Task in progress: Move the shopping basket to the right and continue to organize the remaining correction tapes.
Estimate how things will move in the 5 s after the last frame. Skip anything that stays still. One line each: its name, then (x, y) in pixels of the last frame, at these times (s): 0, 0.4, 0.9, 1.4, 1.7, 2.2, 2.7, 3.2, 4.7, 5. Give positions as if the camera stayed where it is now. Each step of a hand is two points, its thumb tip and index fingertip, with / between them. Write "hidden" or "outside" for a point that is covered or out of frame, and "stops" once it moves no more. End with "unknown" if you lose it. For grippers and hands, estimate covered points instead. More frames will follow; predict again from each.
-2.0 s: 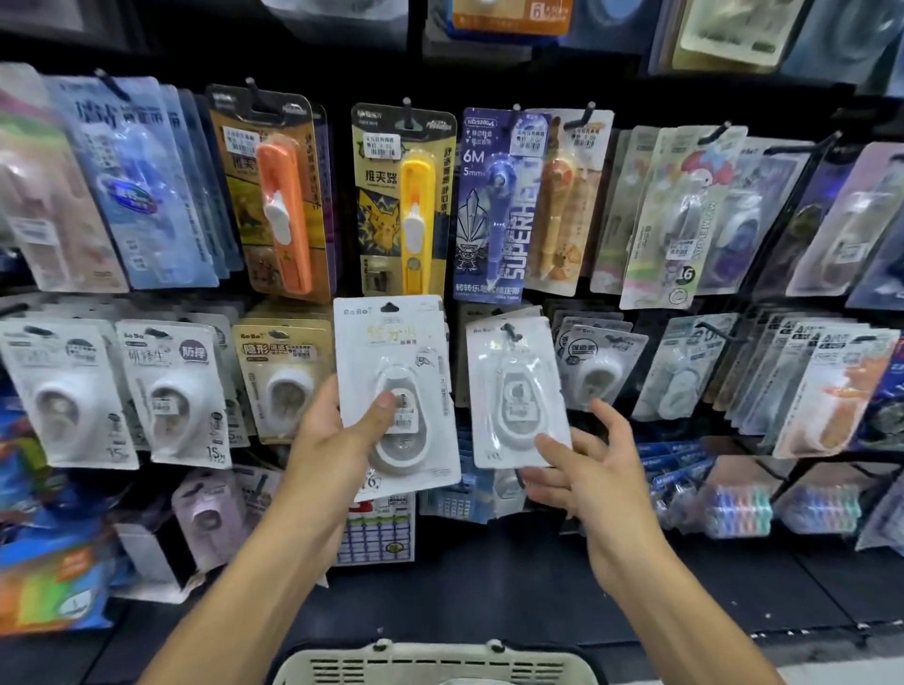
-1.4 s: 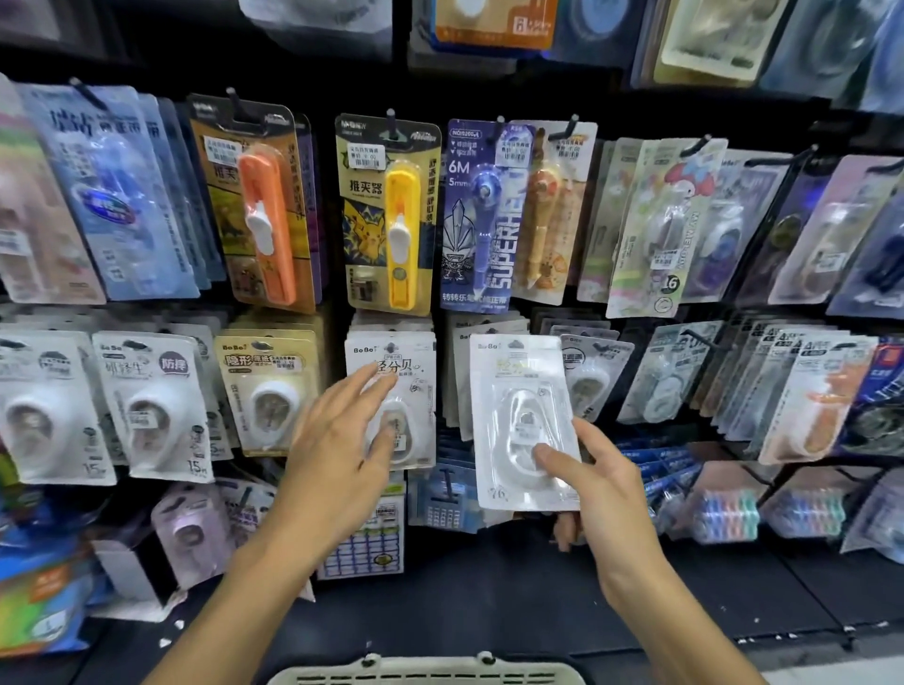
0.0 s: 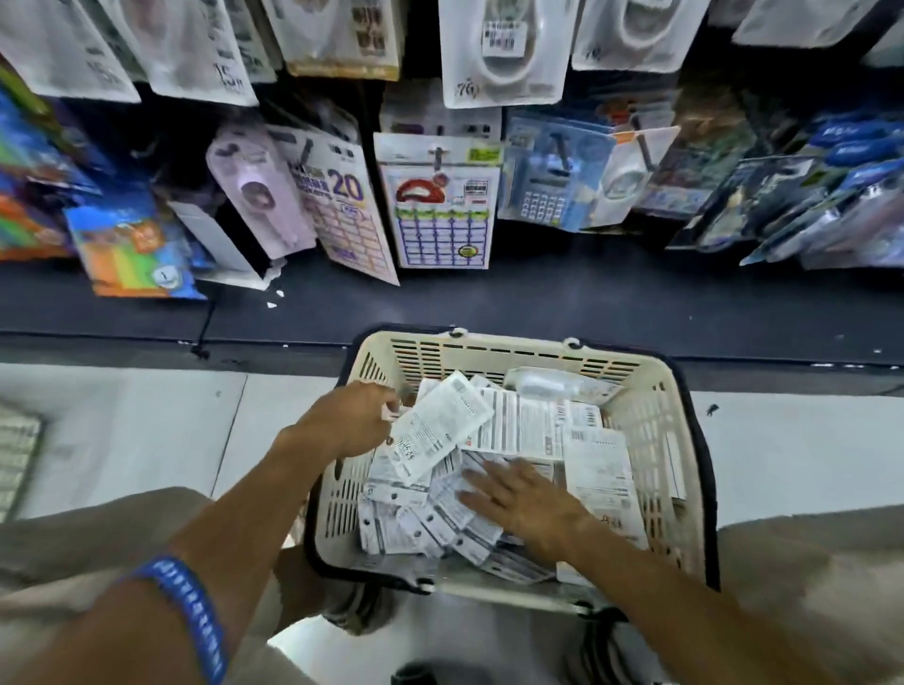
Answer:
small white correction tape pack: hidden hidden hidden (450, 380) (457, 285) (679, 253) outside outside hidden hidden
small white correction tape pack: hidden hidden hidden (501, 422) (491, 356) (506, 309) outside outside hidden hidden
small white correction tape pack: hidden hidden hidden hidden hidden (545, 377) (688, 55) (785, 91) outside outside
white correction tape pack with printed back: (435, 427) (416, 406) (407, 385) (425, 439) stops
left hand: (384, 423)/(396, 411) (380, 416)/(398, 403) (380, 407)/(390, 397) (406, 340)/(418, 358) (487, 327)/(488, 315) (530, 385)/(525, 352) (647, 80)/(636, 18) (730, 123)/(748, 48) (616, 47)/outside (591, 78)/outside
right hand: (521, 521)/(465, 486) (464, 522)/(431, 466) (435, 496)/(409, 451) (474, 383)/(470, 368) (501, 278)/(491, 283) (697, 204)/(687, 215) outside outside outside outside

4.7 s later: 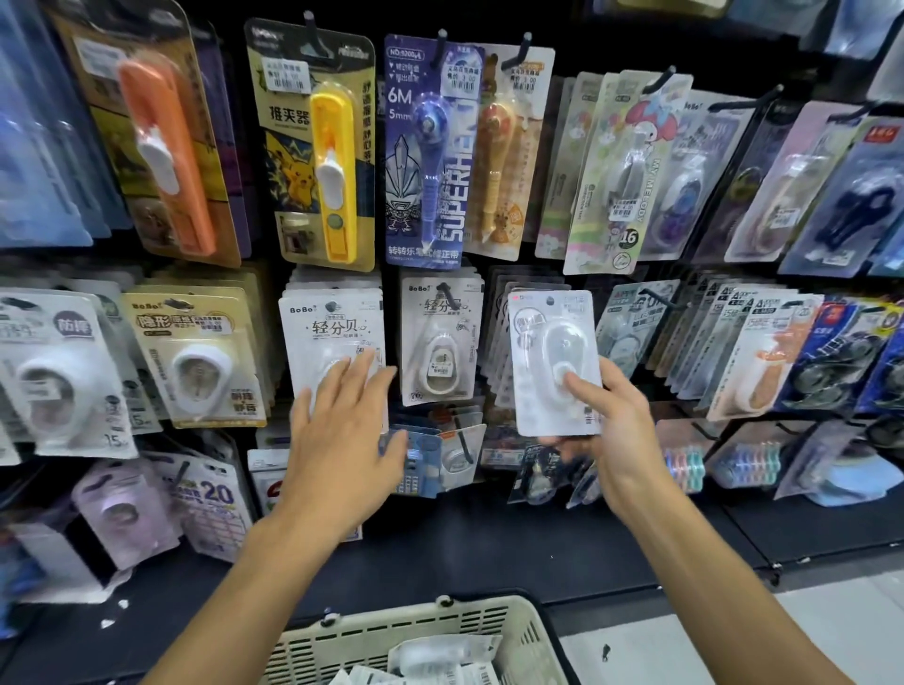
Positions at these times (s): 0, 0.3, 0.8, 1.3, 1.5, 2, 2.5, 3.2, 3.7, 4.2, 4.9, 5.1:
small white correction tape pack: (554, 363) (569, 370) (518, 317) (511, 310) stops
purple 30m correction tape pack: hidden hidden hidden hidden hidden hidden (370, 652) outside outside outside outside outside
left hand: (403, 422)/(391, 361) (395, 433)/(383, 359) (389, 434)/(384, 359) outside/(344, 654) outside outside (311, 660)/(363, 676) outside/(359, 678) outside outside outside outside
right hand: (563, 378)/(561, 361) (578, 385)/(573, 373) (513, 327)/(525, 355) (428, 599)/(424, 605) outside outside (402, 671)/(399, 672) (379, 678)/(410, 676) outside outside outside (368, 654)/(360, 672)

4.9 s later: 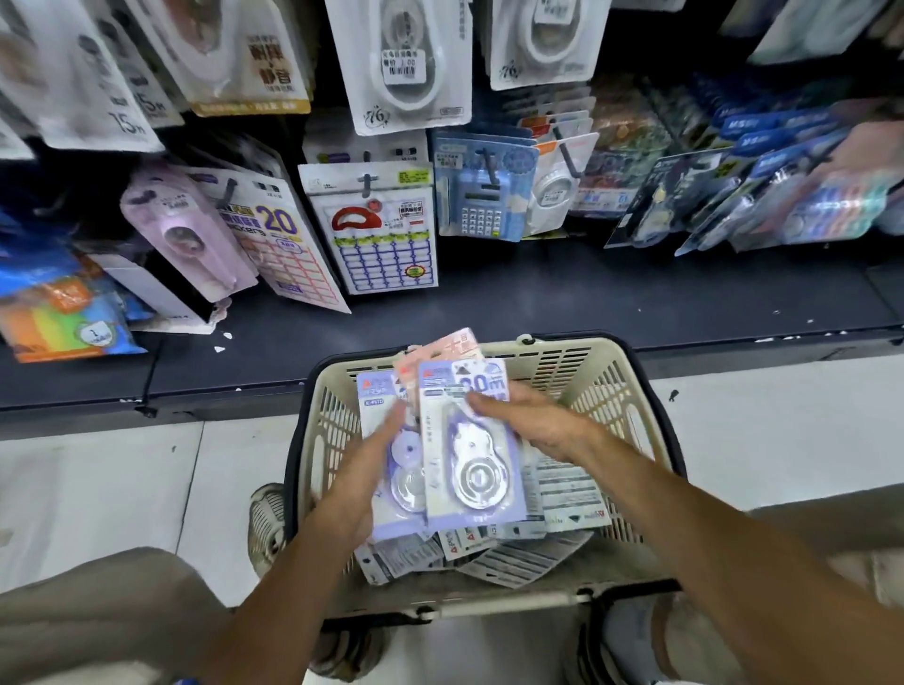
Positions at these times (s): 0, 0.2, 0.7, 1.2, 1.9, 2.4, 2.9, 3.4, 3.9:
purple 30m correction tape pack: (391, 459) (377, 444) hidden hidden hidden hidden hidden hidden hidden
purple 30m correction tape pack: (472, 442) (459, 425) (415, 459) (408, 470) (527, 405) (685, 182) (728, 104) outside outside
pink correction tape pack: (435, 356) (426, 349) (388, 369) (366, 393) (512, 287) outside outside outside outside
teal correction tape pack: hidden hidden hidden hidden (665, 308) (836, 174) (845, 171) outside outside
left hand: (418, 412)/(418, 425) (407, 412)/(394, 407) (430, 440)/(422, 425) (418, 456)/(399, 433) (549, 397)/(533, 337) (701, 200)/(638, 119) (759, 116)/(706, 45) outside (715, 9)/outside
right hand: (466, 399)/(462, 401) (458, 375)/(451, 390) (435, 392)/(427, 409) (588, 501)/(543, 442) (745, 244)/(721, 233) outside/(827, 5) outside outside outside

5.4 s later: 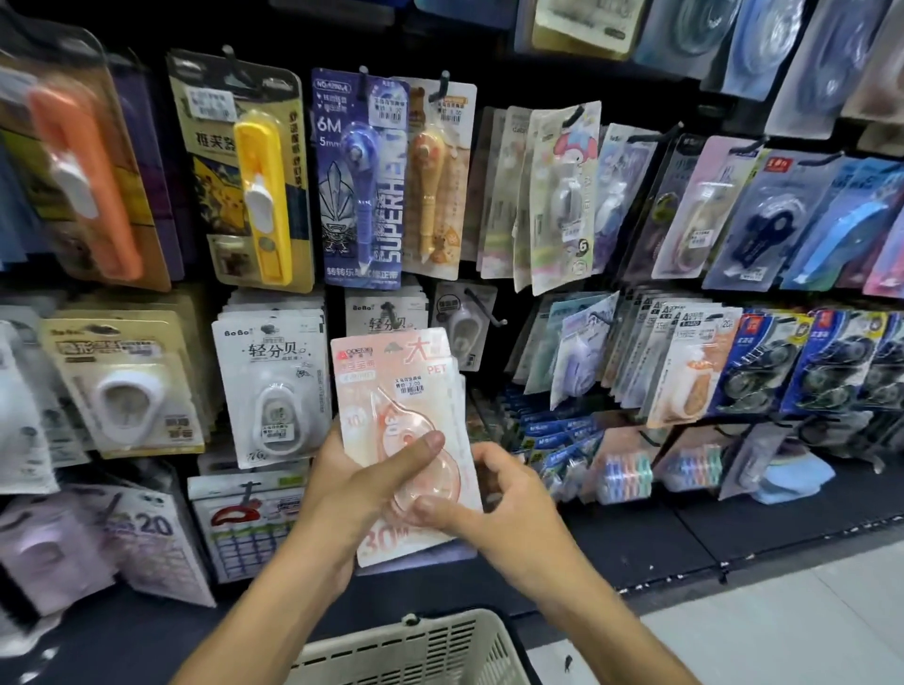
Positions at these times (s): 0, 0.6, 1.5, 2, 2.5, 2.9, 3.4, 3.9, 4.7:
white BoBo correction tape pack: hidden hidden hidden hidden (392, 418) (393, 428) (390, 430) (392, 434) (403, 398)
purple 30m correction tape pack: hidden (398, 443) (400, 445) (406, 449) (587, 370) (625, 391) (629, 396) (628, 387) (579, 368)
pink correction tape pack: (405, 441) (612, 383) (629, 380) (576, 367) (576, 367) (576, 367) (576, 367) (576, 367) hidden
left hand: (439, 450)/(409, 405) (406, 435)/(394, 393) (409, 438)/(395, 395) (421, 436)/(399, 392) (399, 418)/(382, 376) (391, 418)/(381, 384) (389, 420)/(379, 383) (392, 423)/(383, 384) (347, 449)/(331, 391)
right hand: (415, 511)/(431, 470) (636, 413)/(637, 415) (647, 413)/(657, 416) (581, 416)/(608, 402) (606, 399)/(607, 386) (650, 411)/(655, 402) (659, 414)/(666, 408) (655, 406)/(667, 396) (415, 405)/(417, 391)

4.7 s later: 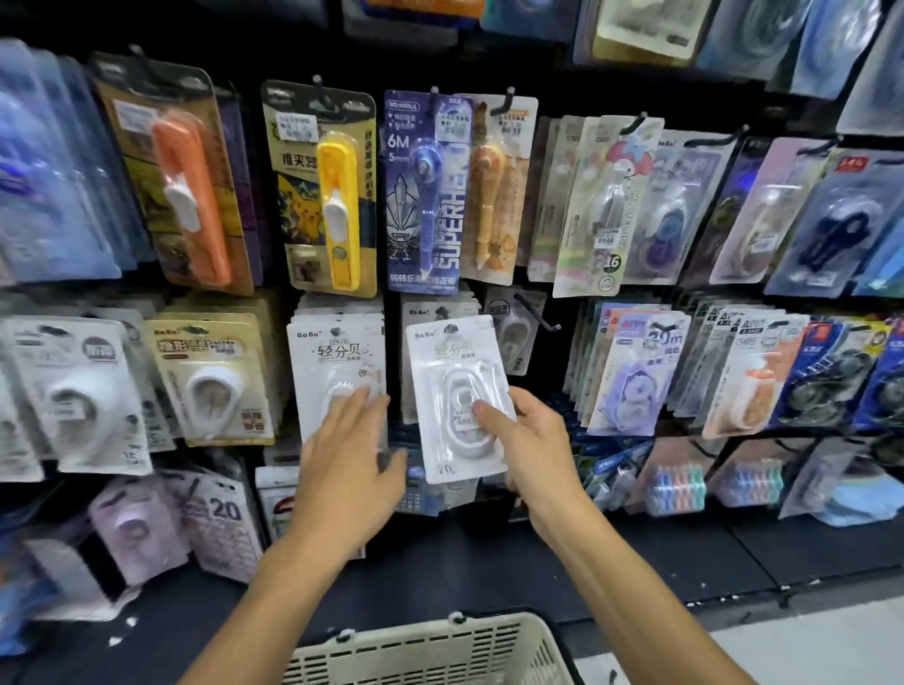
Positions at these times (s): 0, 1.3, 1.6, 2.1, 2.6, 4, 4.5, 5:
white BoBo correction tape pack: (459, 398) hidden hidden hidden hidden (435, 314) stops
purple 30m correction tape pack: hidden hidden hidden outside outside (460, 423) (452, 425) (487, 426)
green correction tape pack: hidden hidden hidden hidden hidden (573, 380) (678, 388) (633, 362)
light blue correction tape pack: hidden hidden hidden hidden outside (422, 545) (487, 525) (506, 504)
left hand: (405, 445)/(389, 390) outside outside outside outside (471, 482)/(452, 415) (478, 480)/(464, 421) (516, 477)/(493, 415)
right hand: (471, 406)/(472, 392) outside outside (441, 684)/(432, 666) outside/(375, 657) (616, 407)/(603, 404) (725, 401)/(719, 401) (538, 433)/(537, 419)

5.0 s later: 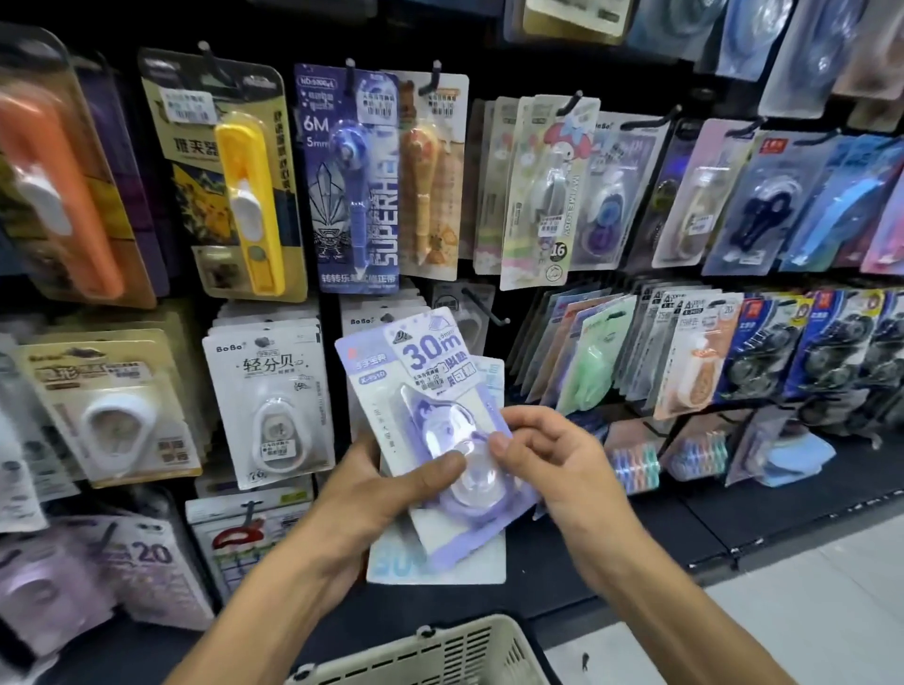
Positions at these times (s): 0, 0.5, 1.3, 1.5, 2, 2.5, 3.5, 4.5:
purple 30m correction tape pack: (438, 435) (635, 377) hidden hidden hidden hidden hidden hidden
light blue correction tape pack: (452, 544) (427, 436) (612, 365) (636, 378) (614, 374) (614, 374) hidden hidden
green correction tape pack: hidden hidden (411, 429) (409, 432) (445, 434) (632, 381) (560, 337) hidden
left hand: (471, 492)/(445, 422) (442, 467)/(416, 404) (422, 438)/(404, 383) (420, 439)/(399, 386) (445, 428)/(421, 389) (413, 453)/(371, 371) (374, 638)/(377, 597) outside
right hand: (493, 438)/(492, 422) (675, 390)/(672, 390) (627, 389)/(633, 378) (659, 398)/(660, 385) (486, 454)/(495, 430) (661, 398)/(665, 385) (510, 520)/(505, 529) outside

